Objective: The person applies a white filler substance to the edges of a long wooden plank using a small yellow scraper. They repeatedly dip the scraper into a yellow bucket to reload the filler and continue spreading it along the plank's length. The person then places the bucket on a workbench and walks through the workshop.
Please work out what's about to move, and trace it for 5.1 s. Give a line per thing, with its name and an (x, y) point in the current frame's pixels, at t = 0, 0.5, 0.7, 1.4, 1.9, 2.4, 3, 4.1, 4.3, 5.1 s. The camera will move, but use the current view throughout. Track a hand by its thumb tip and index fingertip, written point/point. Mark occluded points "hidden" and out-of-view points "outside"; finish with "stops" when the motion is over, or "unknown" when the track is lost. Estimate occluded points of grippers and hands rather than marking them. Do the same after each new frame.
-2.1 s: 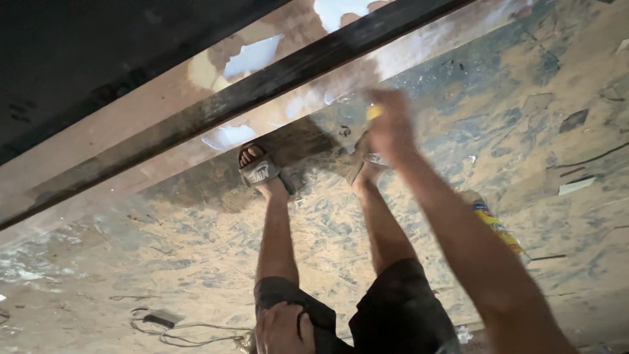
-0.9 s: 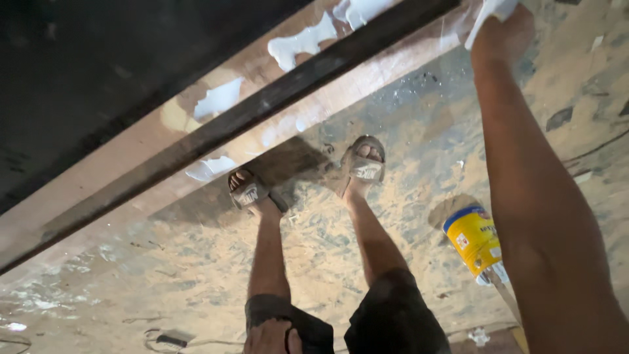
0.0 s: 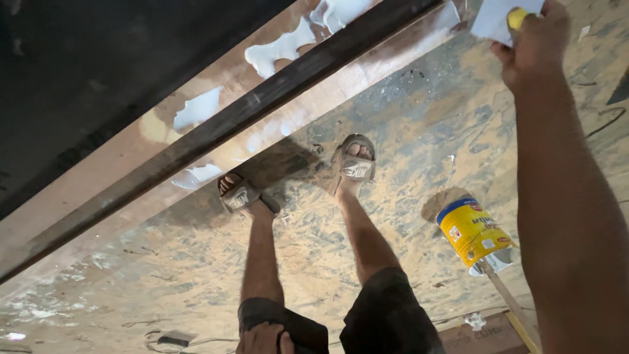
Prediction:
small scraper with yellow handle: (507, 18) (490, 29) (474, 39) (497, 25) (450, 43) (449, 28) (424, 44) (468, 17) (475, 12) (254, 148)
left hand: (284, 333)/(277, 331) (296, 335)/(293, 335) (299, 333)/(293, 329) (298, 327)/(290, 323) (299, 329)/(298, 331) (291, 330)/(291, 328) (287, 331)/(281, 326) (300, 333)/(294, 329) (295, 324)/(291, 322) (290, 332)/(283, 326)
right hand: (524, 22)/(526, 15) (503, 35)/(491, 34) (484, 53)/(475, 48) (524, 13)/(521, 20) (459, 51)/(456, 38) (461, 47)/(458, 22) (435, 54)/(426, 34) unknown

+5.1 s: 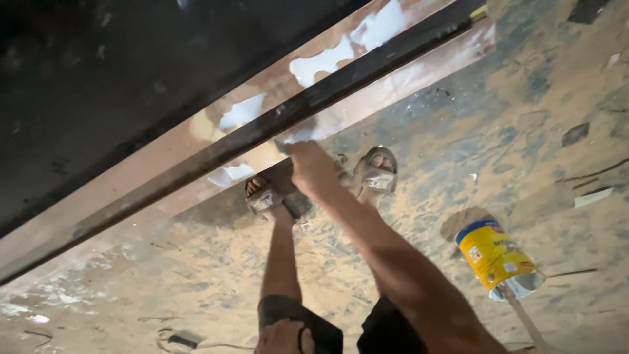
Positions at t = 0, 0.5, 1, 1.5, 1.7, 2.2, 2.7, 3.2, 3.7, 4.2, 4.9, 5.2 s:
small scraper with yellow handle: (285, 148) (340, 133) (224, 179) (196, 211) (215, 232) (186, 174) outside (377, 21) (211, 132) (249, 135) (308, 83) (342, 75)
left hand: (306, 328)/(299, 322) (298, 338)/(291, 332) outside/(263, 350) outside/(278, 353) outside outside/(271, 350) (278, 344)/(274, 340) (286, 334)/(281, 332) (276, 342)/(270, 339) (277, 345)/(271, 340) (284, 341)/(279, 335) (295, 337)/(288, 330)
right hand: (306, 158)/(292, 141) (344, 149)/(340, 133) (230, 197)/(220, 179) (205, 222)/(186, 208) (228, 228)/(208, 217) (206, 184)/(188, 172) (439, 9)/outside (382, 35)/(376, 21) (226, 134)/(215, 124) (268, 137)/(250, 127) (330, 90)/(308, 81) (365, 81)/(344, 64)

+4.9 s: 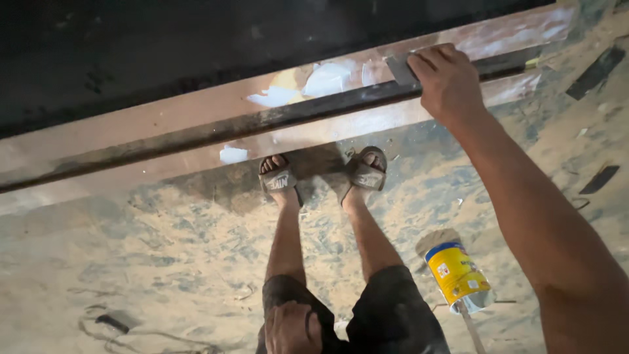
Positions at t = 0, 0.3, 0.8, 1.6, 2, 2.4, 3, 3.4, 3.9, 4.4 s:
small scraper with yellow handle: (406, 71) (437, 74) (495, 49) (432, 53) (245, 94) (203, 118) (290, 114) (213, 66) (162, 91) (153, 189)
left hand: (310, 312)/(305, 306) (320, 310)/(312, 303) (328, 309)/(321, 303) (304, 312)/(298, 307) (257, 322)/(254, 320) (243, 331)/(244, 329) (258, 330)/(257, 327) (256, 324)/(254, 320) (249, 321)/(250, 320) (243, 326)/(240, 322)
right hand: (423, 83)/(410, 69) (454, 84)/(444, 64) (477, 69)/(486, 49) (431, 65)/(432, 55) (249, 109)/(248, 97) (222, 134)/(199, 109) (303, 128)/(285, 105) (237, 73)/(228, 66) (188, 103)/(177, 90) (171, 196)/(164, 181)

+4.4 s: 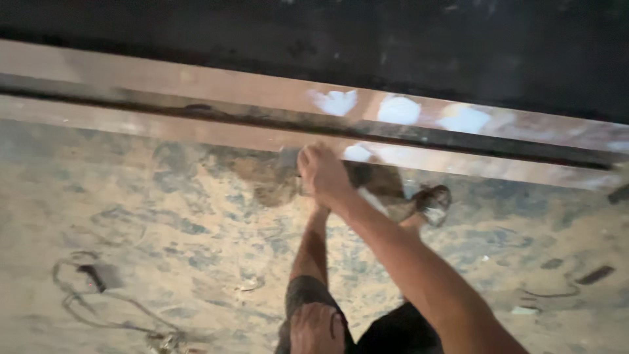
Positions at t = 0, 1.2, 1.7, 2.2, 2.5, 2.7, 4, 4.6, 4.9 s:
small scraper with yellow handle: (294, 160) outside outside (548, 126) (546, 138) (607, 127) (414, 121) (414, 126) (385, 102)
left hand: (338, 315)/(334, 311) (381, 317)/(375, 309) (377, 308)/(372, 307) unknown
right hand: (308, 172)/(306, 157) outside outside (552, 141)/(557, 127) (561, 151)/(566, 135) (592, 143)/(596, 134) (428, 139)/(421, 128) (407, 137)/(412, 123) (383, 113)/(388, 104)

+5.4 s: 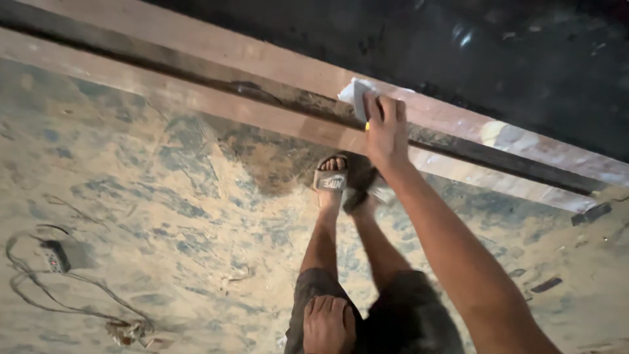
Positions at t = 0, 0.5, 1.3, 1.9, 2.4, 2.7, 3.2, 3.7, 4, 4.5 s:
small scraper with yellow handle: (364, 104) (423, 88) (452, 181) (418, 171) (430, 173) (441, 176) (461, 176) (473, 178) (379, 151) (350, 160)
left hand: (347, 306)/(344, 303) (360, 309)/(357, 308) (324, 301)/(318, 290) (372, 280)/(369, 271) (385, 256)/(384, 248) (383, 249)/(381, 244) (391, 249)/(391, 243) (393, 246)/(391, 240) (374, 234)/(378, 230) (365, 226)/(369, 223)
right hand: (371, 124)/(368, 97) (436, 98)/(432, 91) (458, 191)/(455, 176) (403, 185)/(420, 167) (420, 181)/(425, 174) (426, 183)/(432, 175) (443, 190)/(447, 179) (467, 186)/(473, 180) (377, 165)/(375, 160) (349, 177)/(361, 156)

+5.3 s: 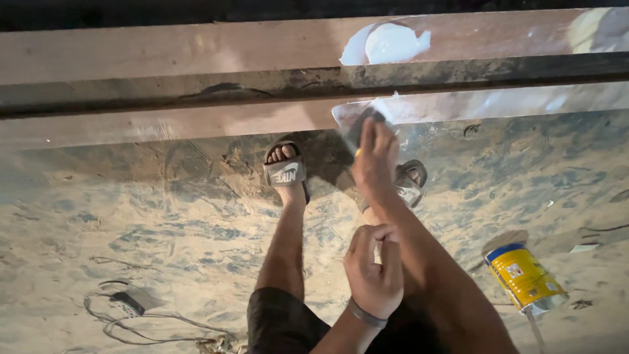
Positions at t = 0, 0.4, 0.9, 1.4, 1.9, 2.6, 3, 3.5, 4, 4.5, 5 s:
small scraper with yellow handle: (364, 132) (424, 96) (470, 116) (492, 127) (319, 132) (394, 130) (416, 141) (446, 146) (413, 134) (523, 133) (503, 118)
left hand: (386, 237)/(391, 230) (396, 240)/(395, 231) (413, 239)/(415, 232) (436, 240)/(437, 234) (392, 226)/(394, 219) (392, 235)/(392, 227) (419, 238)/(421, 230) (448, 242)/(448, 235) (456, 231)/(457, 224) (463, 226)/(464, 221) (442, 228)/(443, 221)
right hand: (363, 152)/(369, 122) (436, 108)/(431, 100) (480, 130)/(469, 108) (485, 142)/(493, 120) (329, 153)/(324, 128) (398, 153)/(389, 137) (432, 154)/(426, 132) (457, 163)/(459, 145) (425, 152)/(428, 132) (526, 143)/(533, 123) (501, 133)/(509, 111)

